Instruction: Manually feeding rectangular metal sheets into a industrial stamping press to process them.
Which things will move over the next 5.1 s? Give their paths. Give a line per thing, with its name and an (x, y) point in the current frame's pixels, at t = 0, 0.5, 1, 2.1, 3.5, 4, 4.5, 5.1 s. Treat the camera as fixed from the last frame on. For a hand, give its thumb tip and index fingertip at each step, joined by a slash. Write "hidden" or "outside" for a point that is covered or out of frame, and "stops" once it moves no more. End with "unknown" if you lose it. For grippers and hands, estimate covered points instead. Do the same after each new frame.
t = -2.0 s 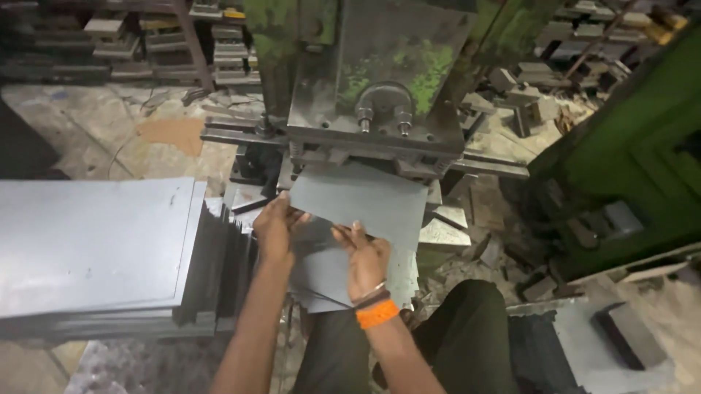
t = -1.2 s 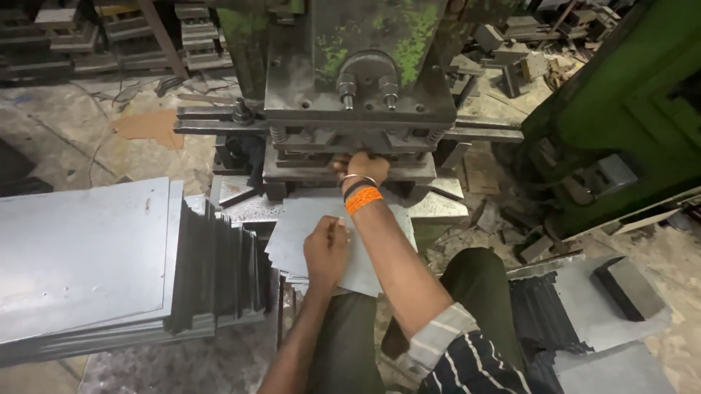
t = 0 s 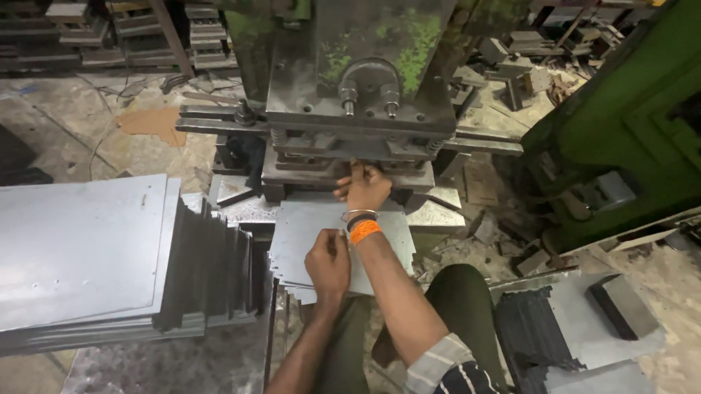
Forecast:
grey rectangular metal sheet: (360, 150) (352, 176) (342, 205) (331, 243) stops
grey rectangular metal sheet: (66, 250) (66, 250) (66, 250) (214, 189) (356, 174) (366, 144) (363, 147) (359, 147)
left hand: (340, 235)/(344, 239) (338, 234)/(343, 237) (261, 211)/(266, 208) (82, 247)/(51, 218) (287, 191)/(302, 195) (342, 230)/(348, 230) (346, 235)/(352, 229) (357, 251)/(355, 248)
right hand: (355, 163)/(351, 171) (355, 164)/(356, 164) (348, 237)/(345, 252) (252, 328)/(261, 252) (362, 188)/(360, 196) (354, 153)/(354, 152) (353, 159)/(350, 171) (350, 160)/(346, 171)

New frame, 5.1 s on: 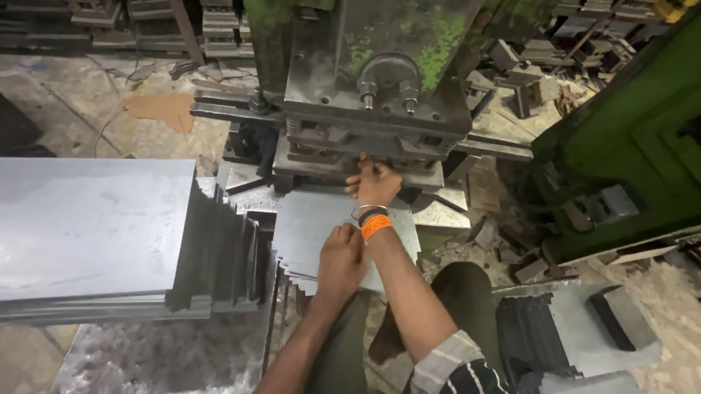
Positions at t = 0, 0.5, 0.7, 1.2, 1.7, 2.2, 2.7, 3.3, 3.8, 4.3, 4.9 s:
grey rectangular metal sheet: (372, 146) (364, 177) (360, 190) (351, 224) (339, 234) stops
grey rectangular metal sheet: (82, 228) (82, 228) (82, 228) (82, 228) (82, 228) (78, 218) (290, 223) (363, 207) (367, 152) (369, 148) (369, 146)
left hand: (364, 248)/(362, 245) (365, 249)/(360, 247) (365, 246)/(364, 242) (304, 212)/(303, 203) outside outside (219, 255)/(155, 214) (299, 221)/(297, 205) (308, 203)/(319, 203) (345, 236)/(348, 234) (348, 242)/(351, 241)
right hand: (363, 158)/(358, 169) (365, 158)/(363, 168) (381, 158)/(374, 155) (358, 256)/(358, 284) (168, 267)/(174, 278) (152, 258)/(175, 282) (374, 256)/(383, 260) (406, 272)/(409, 254) (364, 155)/(358, 159) (368, 159)/(358, 159) (361, 158)/(356, 169)

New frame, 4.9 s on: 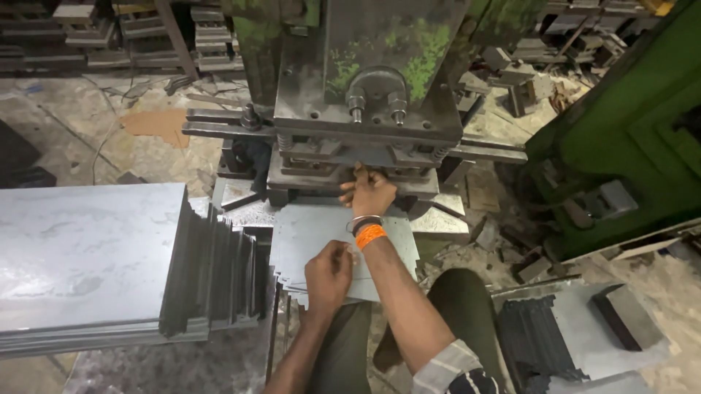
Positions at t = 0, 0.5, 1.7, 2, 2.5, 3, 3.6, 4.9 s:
grey rectangular metal sheet: (366, 155) hidden (301, 287) stops
grey rectangular metal sheet: (77, 257) (77, 257) (77, 257) (77, 257) (77, 257) (77, 257) (155, 235) (279, 256)
left hand: (349, 252)/(352, 251) (345, 254)/(351, 251) outside outside outside (44, 188)/outside (101, 204)/(19, 191) (155, 293)/(130, 246)
right hand: (358, 167)/(354, 178) (361, 172)/(358, 177) (210, 265)/(218, 256) (147, 266)/(186, 222) (226, 260)/(216, 258) (179, 258)/(188, 250) (205, 256)/(205, 253) (352, 288)/(342, 273)

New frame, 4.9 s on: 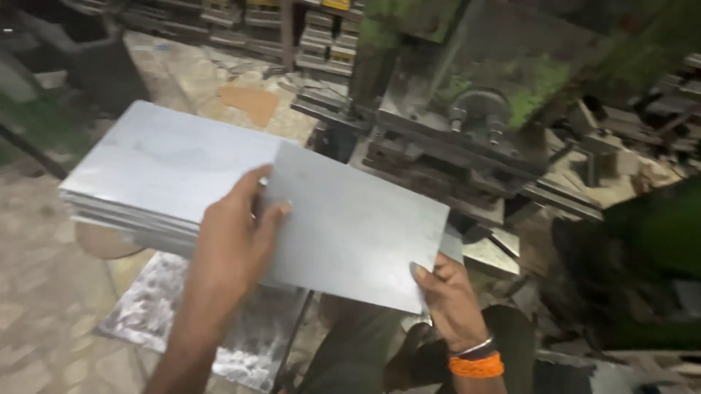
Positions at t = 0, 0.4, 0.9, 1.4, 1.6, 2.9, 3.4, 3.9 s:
grey rectangular metal sheet: (353, 228) (425, 260) (415, 252) (417, 244) (417, 243) (418, 234) (413, 244) (402, 248)
left hand: (279, 213)/(268, 171) (378, 242)/(376, 233) (368, 231)/(365, 225) (373, 227)/(369, 219) (374, 226)/(370, 217) (378, 218)/(373, 206) (372, 219)/(365, 210) (363, 223)/(358, 219)
right hand: (417, 272)/(411, 256) (478, 289)/(482, 299) (483, 251)/(500, 227) (481, 248)/(492, 229) (485, 249)/(494, 229) (493, 243)/(498, 229) (492, 245)/(490, 231) (496, 279)/(507, 260)

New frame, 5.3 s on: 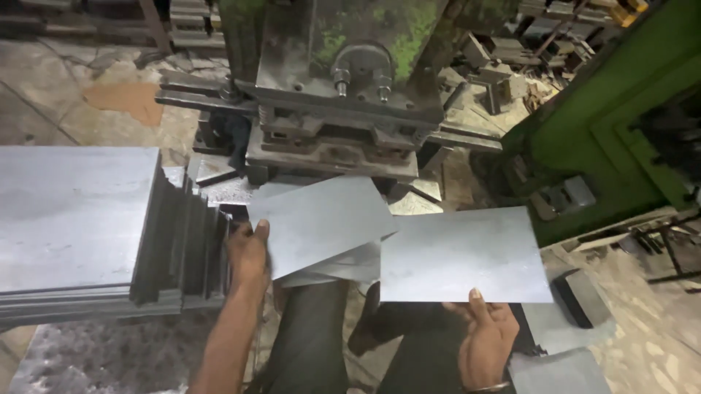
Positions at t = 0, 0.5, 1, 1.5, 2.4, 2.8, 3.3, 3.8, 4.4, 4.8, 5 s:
grey rectangular metal sheet: (326, 224) (285, 230) (309, 242) (313, 236) (318, 236) (320, 237) (323, 247) (324, 259) (330, 309) (331, 311) (343, 323)
grey rectangular metal sheet: (462, 257) (375, 234) (335, 183) (344, 142) (342, 141) (343, 138) (347, 136) (339, 140) (330, 143) (325, 182) (312, 216)
left hand: (263, 227)/(265, 225) (278, 235)/(275, 225) (281, 237)/(267, 226) (278, 240)/(265, 227) (278, 237)/(265, 226) (276, 238)/(270, 226) (277, 249)/(272, 233) (273, 257)/(271, 240) (277, 290)/(276, 271) (275, 293)/(279, 275) (287, 298)/(289, 280)
right hand: (480, 294)/(478, 301) (403, 269)/(409, 243) (357, 207)/(355, 211) (348, 151)/(330, 150) (336, 152)/(332, 158) (340, 153)/(334, 161) (346, 147)/(339, 156) (348, 150)/(343, 145) (325, 150)/(319, 154) (329, 209)/(319, 218) (330, 230)/(302, 261)

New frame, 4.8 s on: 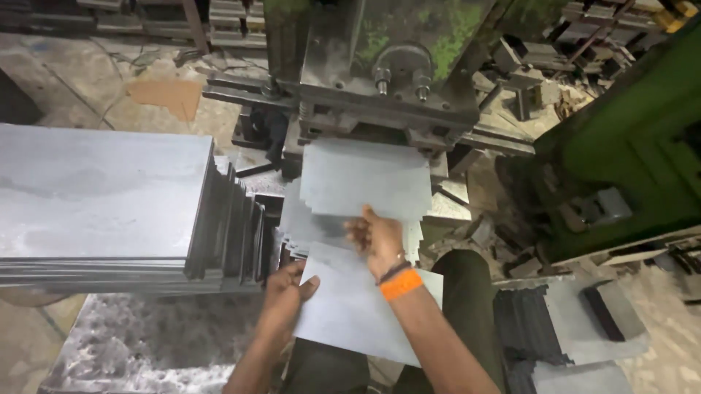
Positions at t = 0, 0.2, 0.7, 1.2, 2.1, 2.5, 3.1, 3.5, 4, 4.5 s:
grey rectangular metal sheet: (367, 306) (378, 319) (403, 325) (377, 189) (384, 134) (378, 131) (390, 131) (387, 131) (372, 162) (355, 195)
grey rectangular metal sheet: (365, 181) (353, 213) (356, 215) (356, 215) (356, 215) (356, 215) (356, 215) (356, 215) (356, 215) hidden
left hand: (314, 285)/(317, 269) (325, 291)/(327, 274) (337, 309)/(333, 292) (315, 180)/(308, 170) (354, 209)/(357, 206) (359, 216)/(361, 212) (362, 218)/(366, 212) (350, 206)/(354, 206) (347, 210)/(352, 210) (288, 151)/(292, 130)
right hand: (368, 207)/(358, 216) (370, 228)/(341, 256) (387, 359)/(384, 388) (385, 224)/(390, 232) (376, 138)/(369, 143) (374, 140)/(371, 143) (378, 145)/(373, 155) (377, 147)/(373, 153) (378, 149)/(378, 148) (363, 227)/(366, 255)

